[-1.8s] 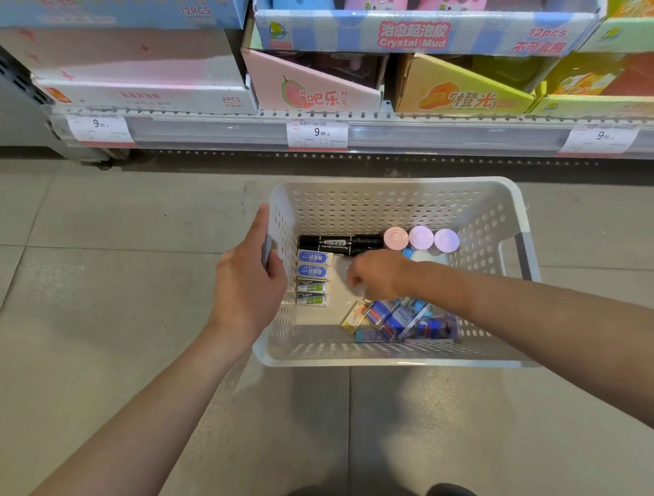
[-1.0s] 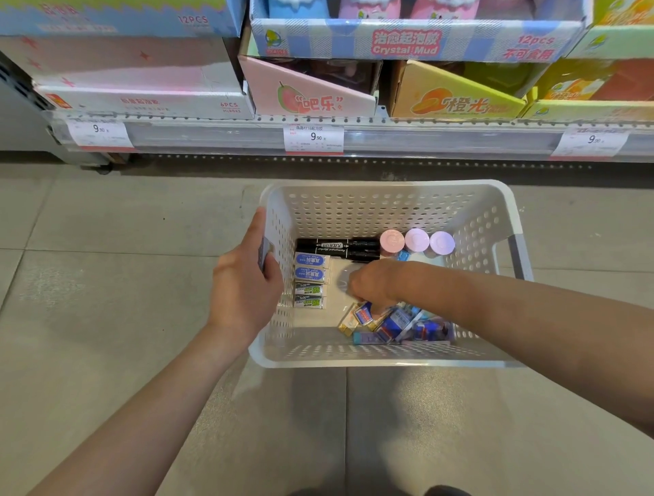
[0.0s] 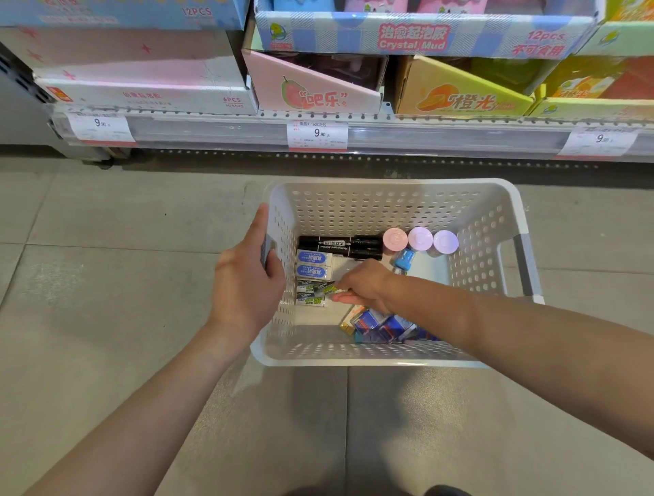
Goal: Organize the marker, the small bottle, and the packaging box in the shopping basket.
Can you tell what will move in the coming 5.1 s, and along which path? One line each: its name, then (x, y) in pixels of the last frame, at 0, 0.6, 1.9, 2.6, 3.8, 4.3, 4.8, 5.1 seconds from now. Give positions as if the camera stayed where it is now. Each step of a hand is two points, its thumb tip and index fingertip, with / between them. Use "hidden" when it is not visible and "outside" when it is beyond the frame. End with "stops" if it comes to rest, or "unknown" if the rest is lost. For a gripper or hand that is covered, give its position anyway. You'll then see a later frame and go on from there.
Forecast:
green and black wrapped eraser: (326, 289) (309, 287) stops
green and black wrapped eraser: hidden (396, 279) hidden (313, 298) stops
yellow wrapped eraser: (350, 320) (350, 320) (350, 320) (350, 320) (333, 320) (313, 314) stops
right hand: (332, 285)/(335, 283) (322, 286)/(332, 288) (369, 273)/(358, 263) (330, 298)/(333, 298) (334, 312)/(337, 308) (321, 316)/(329, 317) (333, 309)/(330, 309) (396, 284)/(386, 285)

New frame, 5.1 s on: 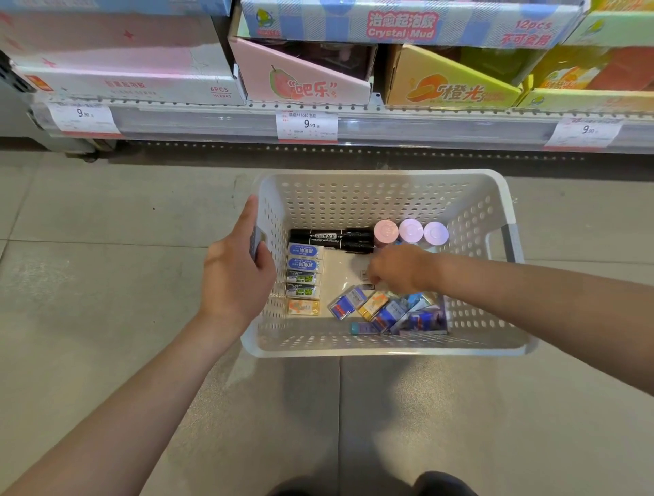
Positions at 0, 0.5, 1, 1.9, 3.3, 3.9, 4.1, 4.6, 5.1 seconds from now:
yellow wrapped eraser: (394, 276) (382, 275) (369, 275) (361, 280) (299, 324) stops
yellow wrapped eraser: (418, 282) (418, 282) (418, 282) (418, 282) (418, 282) hidden hidden hidden (317, 310)
left hand: (260, 240)/(246, 191) (258, 241)/(246, 194) (258, 242)/(246, 194) (259, 241)/(246, 192) (260, 236)/(254, 211) (258, 237)/(251, 209) stops
right hand: (387, 276)/(377, 278) (398, 274)/(382, 273) (370, 273)/(370, 267) (351, 287)/(340, 292) (313, 315)/(316, 297) (432, 285)/(417, 265) (431, 282)/(414, 263) (420, 254)/(396, 260) (321, 309)/(327, 305)

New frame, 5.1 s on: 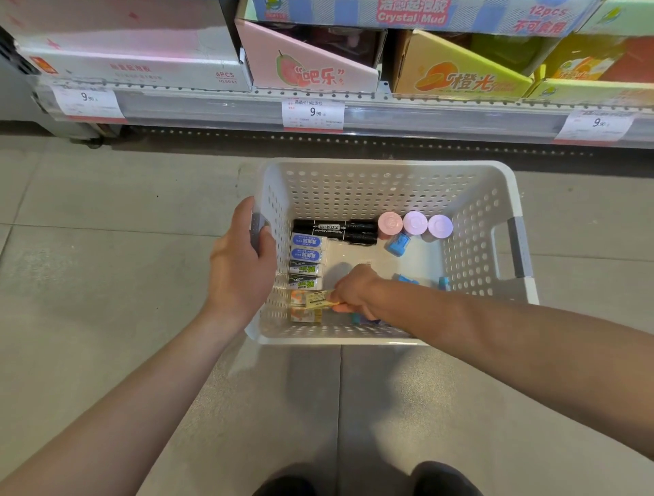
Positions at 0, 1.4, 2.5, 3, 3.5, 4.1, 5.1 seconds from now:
yellow wrapped eraser: (320, 300) (307, 311) (303, 314) stops
yellow wrapped eraser: (369, 293) (369, 293) (369, 293) (363, 298) (353, 286) (323, 307) (301, 297)
right hand: (323, 299)/(329, 296) (317, 308)/(323, 302) (362, 259)/(364, 265) (366, 298)/(360, 276) (356, 274)/(351, 272) (327, 302)/(327, 299) (298, 306)/(308, 307)

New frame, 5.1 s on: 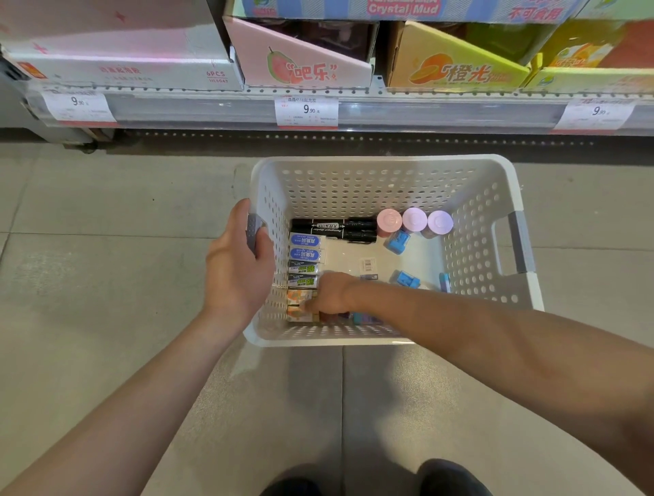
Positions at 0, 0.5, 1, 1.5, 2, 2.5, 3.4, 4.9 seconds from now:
small blue box with red stripe: hidden (345, 307) (336, 281) (346, 299) (340, 314) stops
small blue box with red stripe: (388, 306) (388, 306) (388, 306) (388, 306) (388, 306) (367, 270) (356, 279) (341, 295)
right hand: (298, 307)/(309, 307) (354, 305)/(329, 294) (348, 284)/(333, 276) (350, 298)/(343, 285) (359, 285)/(358, 277) (363, 293)/(360, 277) (356, 280)/(352, 270) (426, 300)/(408, 297)

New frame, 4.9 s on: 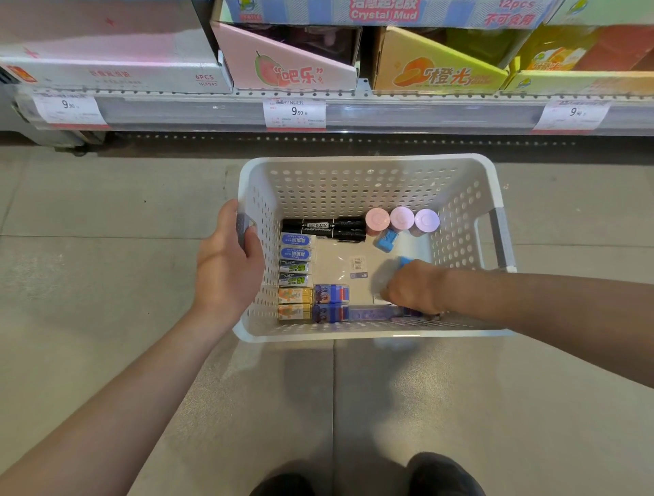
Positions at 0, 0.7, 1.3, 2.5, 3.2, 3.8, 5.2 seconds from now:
small blue box with red stripe: (411, 309) (353, 266) (332, 272) stops
slim pastel purple and teal box: (368, 314) (368, 314) (368, 314) (380, 297) (357, 297) stops
slim pastel purple and teal box: hidden (409, 301) (409, 301) (409, 301) (409, 301) hidden (374, 293)
right hand: (414, 296)/(397, 294) (356, 267)/(345, 256) (336, 269)/(341, 261) (378, 296)/(367, 286) (357, 289)/(353, 274) (378, 298)/(368, 286) (377, 296)/(383, 293)

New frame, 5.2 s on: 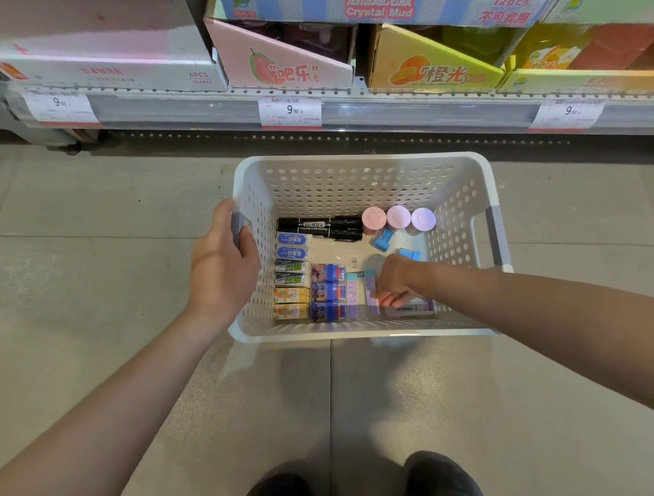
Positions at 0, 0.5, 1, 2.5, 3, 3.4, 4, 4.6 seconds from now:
slim pastel purple and teal box: hidden hidden (380, 288) (374, 297) stops
slim pastel purple and teal box: (409, 309) (409, 309) (409, 309) (409, 309) (409, 309) (403, 306) (386, 289) (387, 296)
right hand: (374, 296)/(380, 292) (362, 288)/(375, 286) (396, 276)/(379, 272) (368, 280)/(358, 271) (404, 305)/(395, 300) (398, 302)/(392, 300) (380, 272)/(379, 282) (398, 291)/(376, 301)

